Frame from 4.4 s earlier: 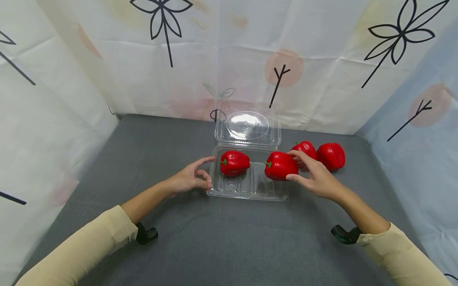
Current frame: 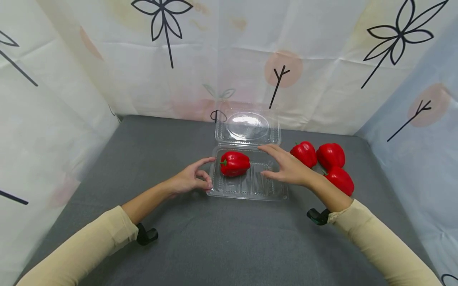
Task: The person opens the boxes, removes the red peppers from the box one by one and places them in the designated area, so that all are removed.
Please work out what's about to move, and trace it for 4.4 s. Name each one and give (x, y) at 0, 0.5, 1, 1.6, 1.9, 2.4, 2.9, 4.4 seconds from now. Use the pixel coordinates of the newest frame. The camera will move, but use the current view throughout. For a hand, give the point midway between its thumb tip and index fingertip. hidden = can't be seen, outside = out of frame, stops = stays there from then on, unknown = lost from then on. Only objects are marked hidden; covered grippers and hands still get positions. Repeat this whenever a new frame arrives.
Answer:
red bell pepper: (235, 164) (235, 164) (235, 164) (238, 168) (245, 172) (266, 175) (287, 171) (303, 178)
right hand: (259, 161) (243, 165) (238, 162) (241, 165) (248, 170) (271, 174) (295, 172) (310, 178)

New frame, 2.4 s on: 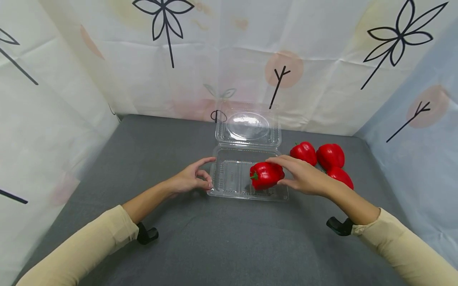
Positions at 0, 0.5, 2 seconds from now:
red bell pepper: (267, 175) (288, 171) (303, 178)
right hand: (271, 174) (295, 172) (310, 178)

